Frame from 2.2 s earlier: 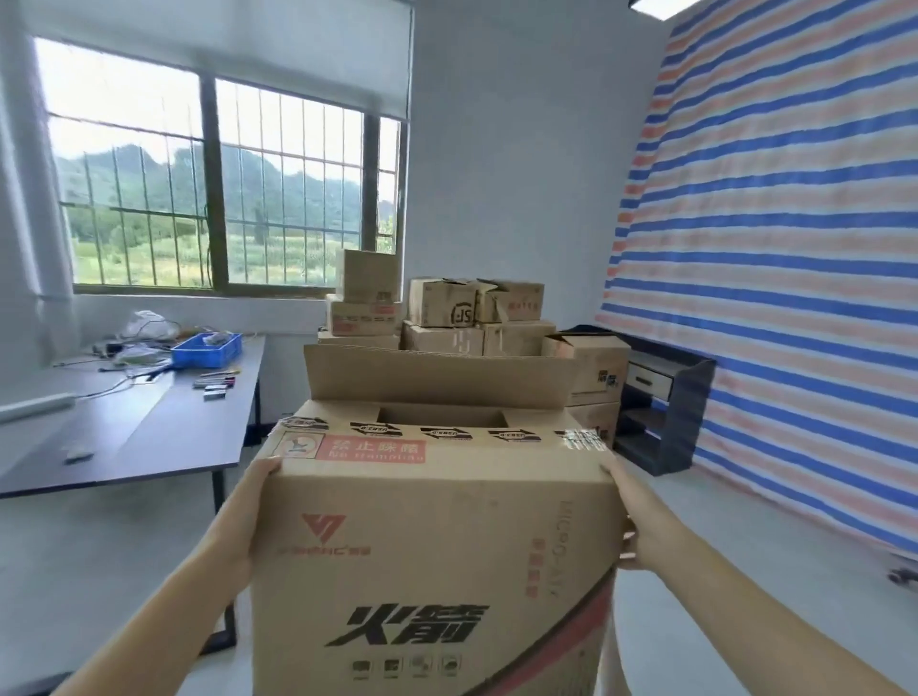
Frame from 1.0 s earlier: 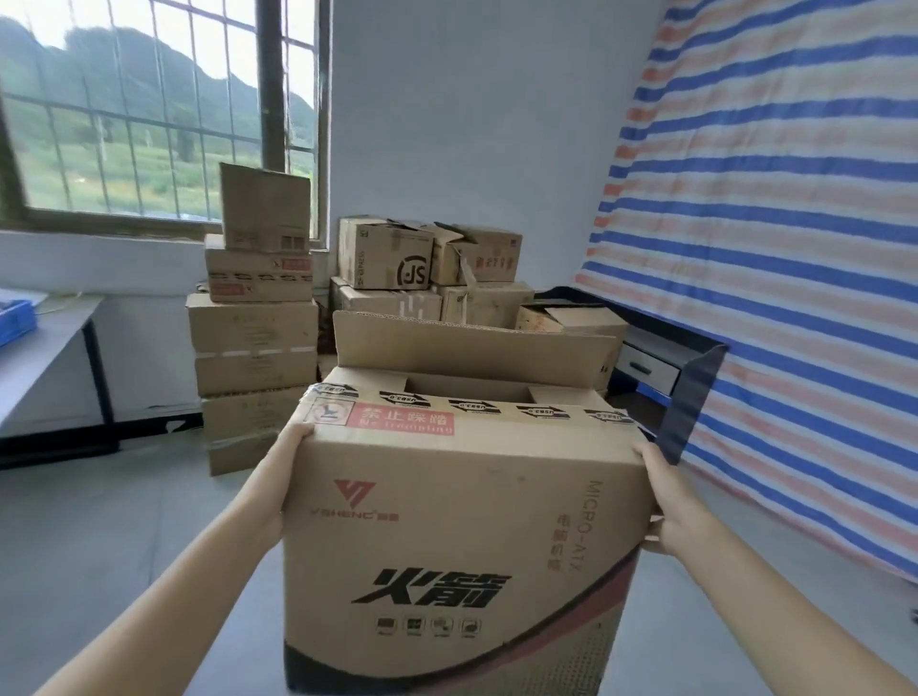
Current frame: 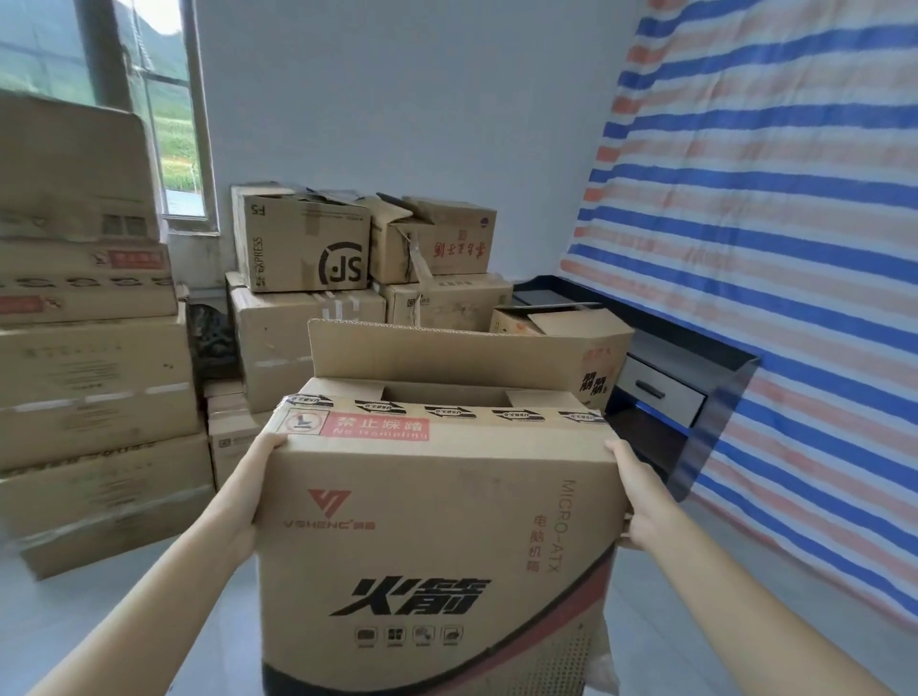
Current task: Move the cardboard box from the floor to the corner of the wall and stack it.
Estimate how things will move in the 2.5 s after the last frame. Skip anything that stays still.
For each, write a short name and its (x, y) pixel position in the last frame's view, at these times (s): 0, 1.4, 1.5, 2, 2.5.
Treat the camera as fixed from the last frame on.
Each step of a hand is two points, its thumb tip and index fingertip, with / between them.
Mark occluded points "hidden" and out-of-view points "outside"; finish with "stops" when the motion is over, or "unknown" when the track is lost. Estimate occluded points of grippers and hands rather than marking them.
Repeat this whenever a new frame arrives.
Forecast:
brown cardboard box with red and black swoosh: (438, 528) (623, 256) (612, 250) (597, 251) (597, 266)
left hand: (294, 430)/(304, 454) (561, 238)/(567, 238) (552, 236)/(558, 234) (557, 240)/(558, 237) (569, 232)/(562, 237)
right hand: (606, 437)/(608, 461) (710, 252)/(705, 256) (691, 241)/(688, 247) (654, 238)/(649, 243) (634, 238)/(626, 250)

